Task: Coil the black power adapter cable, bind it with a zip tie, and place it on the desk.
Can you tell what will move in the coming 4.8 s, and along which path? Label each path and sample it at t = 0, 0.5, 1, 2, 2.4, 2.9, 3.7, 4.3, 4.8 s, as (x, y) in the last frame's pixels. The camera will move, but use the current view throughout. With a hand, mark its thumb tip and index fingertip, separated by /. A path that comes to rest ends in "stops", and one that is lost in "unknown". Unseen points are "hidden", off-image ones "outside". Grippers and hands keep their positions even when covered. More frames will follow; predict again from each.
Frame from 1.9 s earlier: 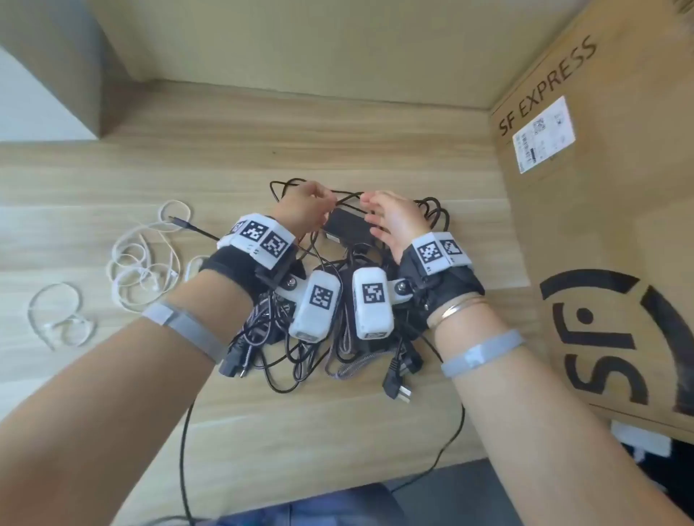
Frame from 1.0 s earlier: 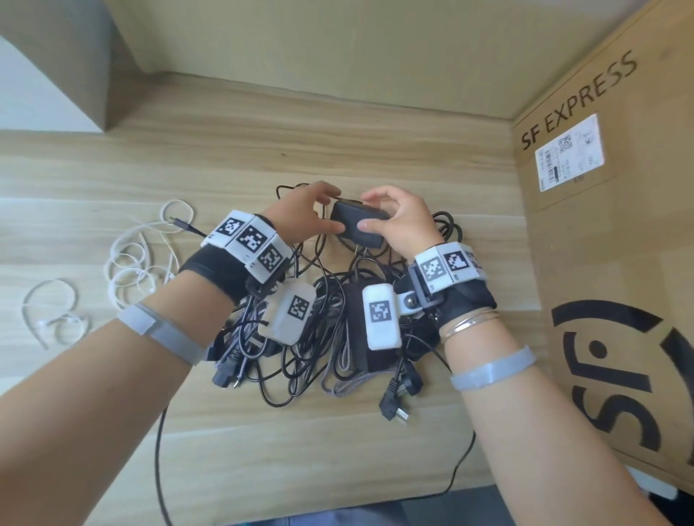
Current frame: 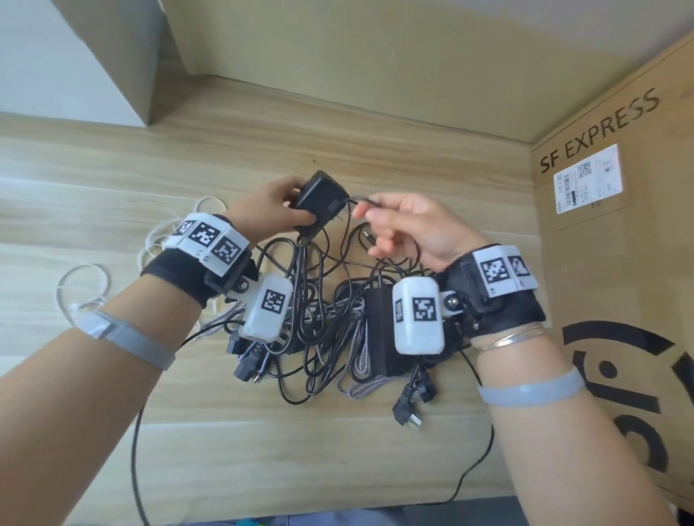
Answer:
black power adapter with cord: (319, 202) (342, 238) (335, 179) (334, 242) (329, 188) (311, 181) (331, 232) (315, 186) (317, 210)
left hand: (311, 219)/(319, 193) (334, 261)/(348, 232) (346, 197)/(342, 175) (320, 265)/(344, 239) (338, 213)/(343, 189) (309, 195)/(302, 168) (325, 256)/(343, 223) (318, 203)/(319, 173) (310, 231)/(312, 207)
right hand: (364, 219)/(354, 218) (368, 190)/(362, 204) (349, 229)/(336, 254) (352, 191)/(359, 187) (348, 216)/(344, 246) (338, 238)/(335, 243) (347, 198)/(347, 210) (324, 248)/(315, 270) (342, 218)/(335, 236)

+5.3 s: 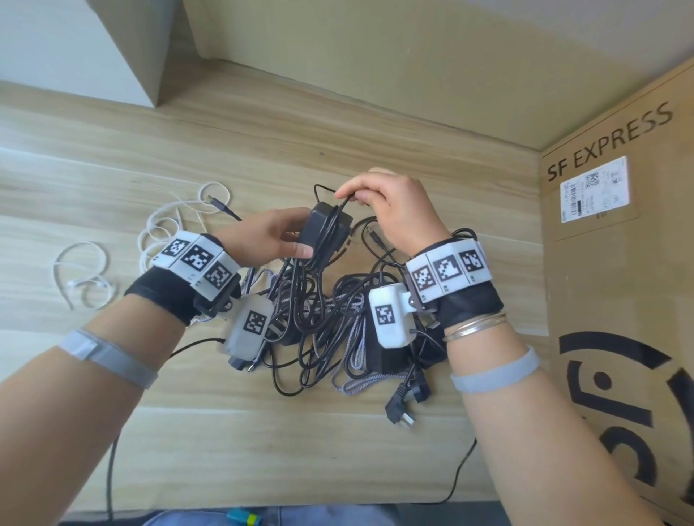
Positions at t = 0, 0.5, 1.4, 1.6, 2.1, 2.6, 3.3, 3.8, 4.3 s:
black power adapter with cord: (324, 233) (301, 229) (187, 218) (169, 216) (170, 214) (202, 210) (286, 240) (307, 253) (311, 249)
white zip tie: hidden hidden hidden hidden (230, 190) (239, 166) (300, 209) (342, 239) hidden
left hand: (310, 256)/(331, 229) (296, 251)/(313, 217) (190, 234)/(208, 214) (167, 231)/(189, 210) (169, 230)/(189, 208) (206, 228)/(220, 207) (293, 256)/(314, 244) (311, 264)/(323, 242) (316, 273)/(303, 262)
right hand: (360, 192)/(337, 195) (322, 199)/(311, 195) (234, 217)/(214, 211) (218, 218)/(201, 213) (228, 216)/(221, 218) (251, 186)/(244, 187) (323, 241)/(317, 240) (343, 244)/(337, 240) (316, 264)/(306, 266)

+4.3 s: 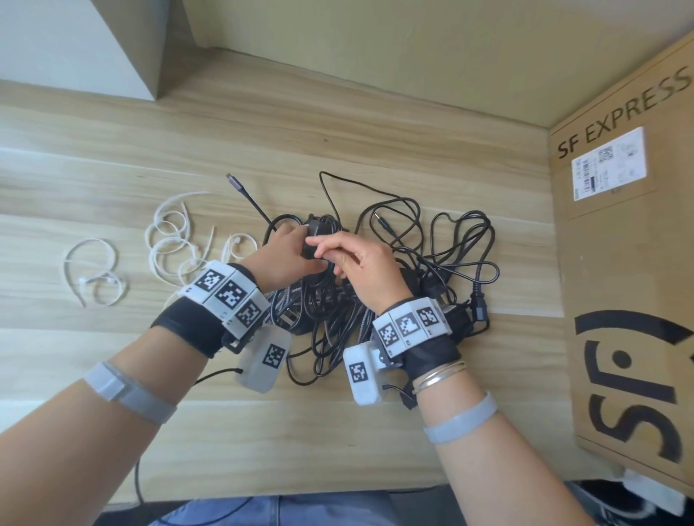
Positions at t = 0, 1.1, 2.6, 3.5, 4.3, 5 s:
black power adapter with cord: (319, 236) (317, 247) (316, 248) (312, 249) (321, 234) (330, 225)
left hand: (325, 261)/(312, 251) (302, 233)/(304, 227) (306, 235)/(307, 235) (305, 243)/(310, 241) (311, 222)/(305, 236) (323, 225)/(317, 237)
right hand: (326, 251)/(316, 253) (332, 241)/(322, 244) (324, 236)/(316, 237) (316, 235)/(314, 226) (319, 237)/(322, 236) (324, 240)/(332, 239)

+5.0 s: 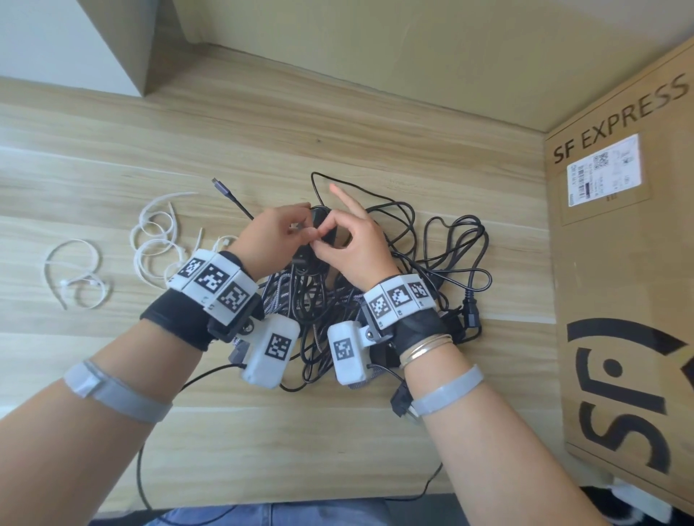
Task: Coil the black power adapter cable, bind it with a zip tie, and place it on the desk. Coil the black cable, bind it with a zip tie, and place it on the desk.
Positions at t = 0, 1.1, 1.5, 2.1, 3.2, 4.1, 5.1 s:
black power adapter with cord: (320, 230) (300, 202) (275, 155) (240, 95) (225, 80) (217, 68) (218, 83)
white zip tie: hidden (302, 199) (278, 151) (243, 93) (223, 78) (226, 72) (215, 74)
left hand: (313, 230)/(306, 242) (283, 179)/(276, 194) (252, 133)/(246, 146) (216, 74)/(215, 88) (209, 95)/(209, 69) (219, 88)/(223, 70) (283, 187)/(287, 178)
right hand: (314, 245)/(322, 244) (289, 226)/(297, 173) (280, 182)/(305, 135) (247, 122)/(264, 92) (236, 119)/(248, 82) (257, 100)/(247, 95) (289, 198)/(280, 192)

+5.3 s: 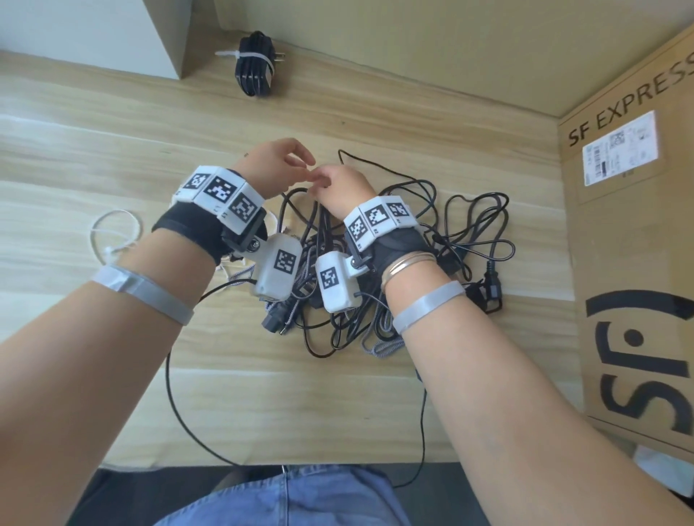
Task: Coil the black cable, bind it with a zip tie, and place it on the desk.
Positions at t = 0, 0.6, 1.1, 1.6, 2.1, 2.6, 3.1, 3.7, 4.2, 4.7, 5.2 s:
thick black power cable: (314, 228) (305, 202) (338, 171) (328, 153) (350, 156) (340, 140) (344, 147) (327, 140) (373, 180) (388, 187) (399, 177)
left hand: (319, 173)/(316, 165) (320, 183)/(313, 161) (359, 178)/(358, 177) (354, 160)/(336, 163) (371, 168)/(369, 168) (355, 148)/(346, 158) (365, 169)/(353, 163) (350, 146)/(330, 151) (391, 220)/(372, 204) (384, 208)/(379, 213) (410, 191)/(405, 196)
right hand: (311, 186)/(304, 176) (319, 178)/(318, 180) (369, 129)/(362, 134) (352, 191)/(350, 184) (364, 135)/(369, 124) (363, 166)/(385, 150) (347, 161)/(354, 158) (379, 238)/(386, 236) (377, 221)/(375, 215) (404, 214)/(416, 223) (414, 179)/(418, 192)

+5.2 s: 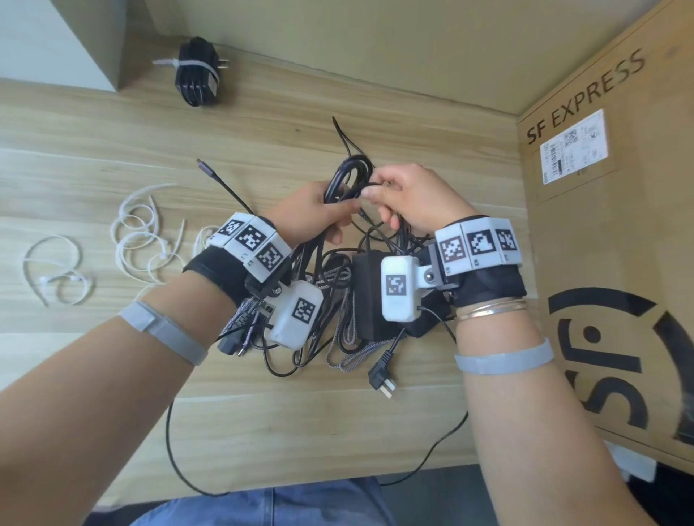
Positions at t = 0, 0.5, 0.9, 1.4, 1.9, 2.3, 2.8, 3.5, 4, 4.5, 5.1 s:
thick black power cable: (340, 193) (303, 174) (306, 168) (296, 161) (296, 178) (258, 180) (186, 176) (179, 179) (214, 182) (258, 191) (276, 201)
white zip tie: hidden hidden hidden hidden hidden hidden hidden hidden (287, 209) (297, 217) (301, 207)
left hand: (361, 203)/(355, 209) (329, 155)/(322, 164) (335, 156)/(329, 161) (317, 146)/(321, 156) (319, 195)/(298, 168) (274, 185)/(266, 203) (203, 170)/(195, 194) (195, 172)/(192, 195) (235, 176)/(237, 197) (276, 193)/(276, 212) (294, 201)/(288, 221)
right hand: (363, 190)/(369, 204) (380, 190)/(379, 194) (350, 182)/(350, 183) (324, 180)/(322, 194) (271, 156)/(291, 129) (245, 137)/(266, 120) (214, 208)/(208, 214) (225, 214)/(220, 211) (283, 201)/(279, 203) (295, 221)/(287, 214) (305, 206)/(314, 221)

